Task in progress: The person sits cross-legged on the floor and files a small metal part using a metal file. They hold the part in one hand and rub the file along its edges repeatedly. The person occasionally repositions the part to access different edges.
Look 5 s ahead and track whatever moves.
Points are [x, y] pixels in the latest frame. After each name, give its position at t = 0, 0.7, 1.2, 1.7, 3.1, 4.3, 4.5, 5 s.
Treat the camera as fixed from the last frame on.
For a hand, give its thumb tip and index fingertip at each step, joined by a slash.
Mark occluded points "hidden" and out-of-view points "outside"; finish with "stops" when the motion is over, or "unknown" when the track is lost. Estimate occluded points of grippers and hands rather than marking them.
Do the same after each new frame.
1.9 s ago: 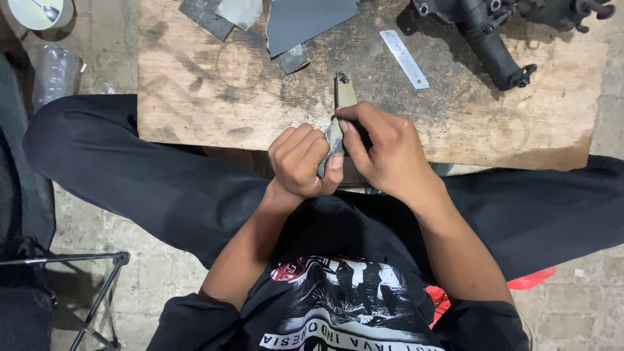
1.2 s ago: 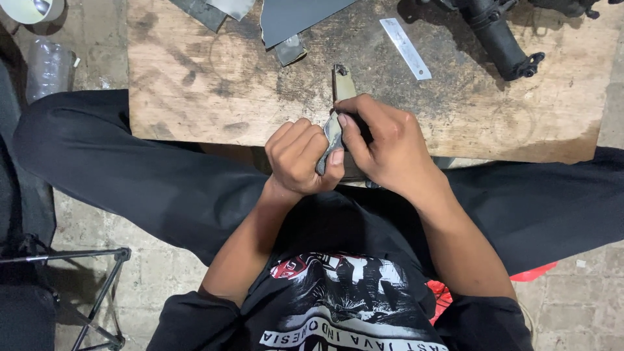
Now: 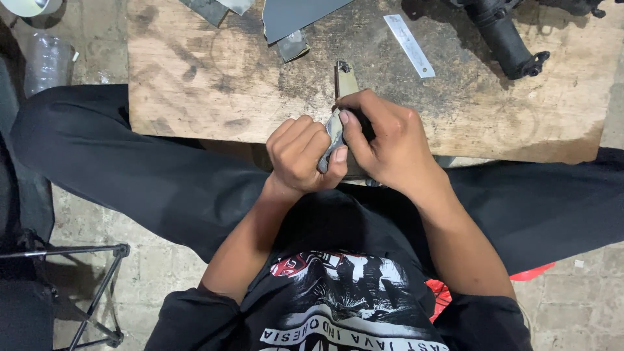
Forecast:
left hand: [345, 152]/[323, 155] [347, 150]/[325, 155] [349, 148]/[325, 155] [348, 147]/[324, 151] [351, 147]/[325, 154] [345, 136]/[330, 144] stops

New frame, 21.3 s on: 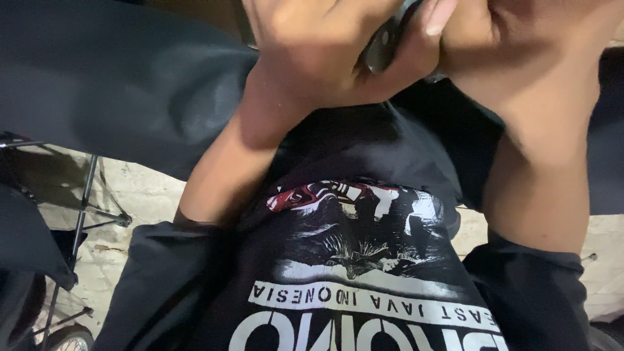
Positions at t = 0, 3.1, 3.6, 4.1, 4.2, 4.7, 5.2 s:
long grey and beige metal lever part: [390, 29] hidden [399, 8] outside outside outside outside
right hand: outside/[469, 5] [469, 3]/[475, 4] unknown

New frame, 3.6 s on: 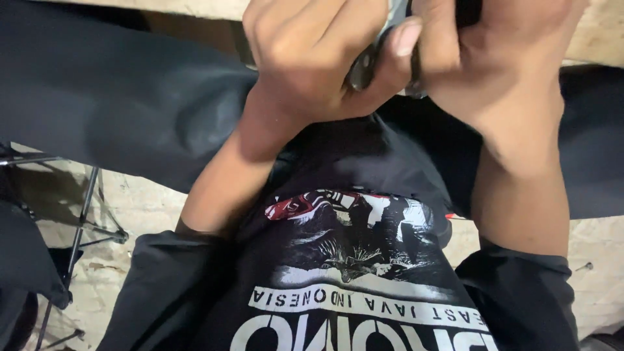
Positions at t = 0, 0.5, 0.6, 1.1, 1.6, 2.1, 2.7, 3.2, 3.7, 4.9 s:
long grey and beige metal lever part: [382, 29] [392, 3] [387, 1] outside outside [384, 8] [380, 15] [397, 9] [385, 11] [385, 8]
left hand: [406, 19]/[393, 3] [401, 23]/[370, 35] [400, 21]/[370, 36] [402, 20]/[362, 46] [405, 20]/[369, 47] [407, 21]/[368, 46] [405, 26]/[370, 48] [402, 35]/[372, 43] [397, 28]/[367, 50] [390, 31]/[362, 56]

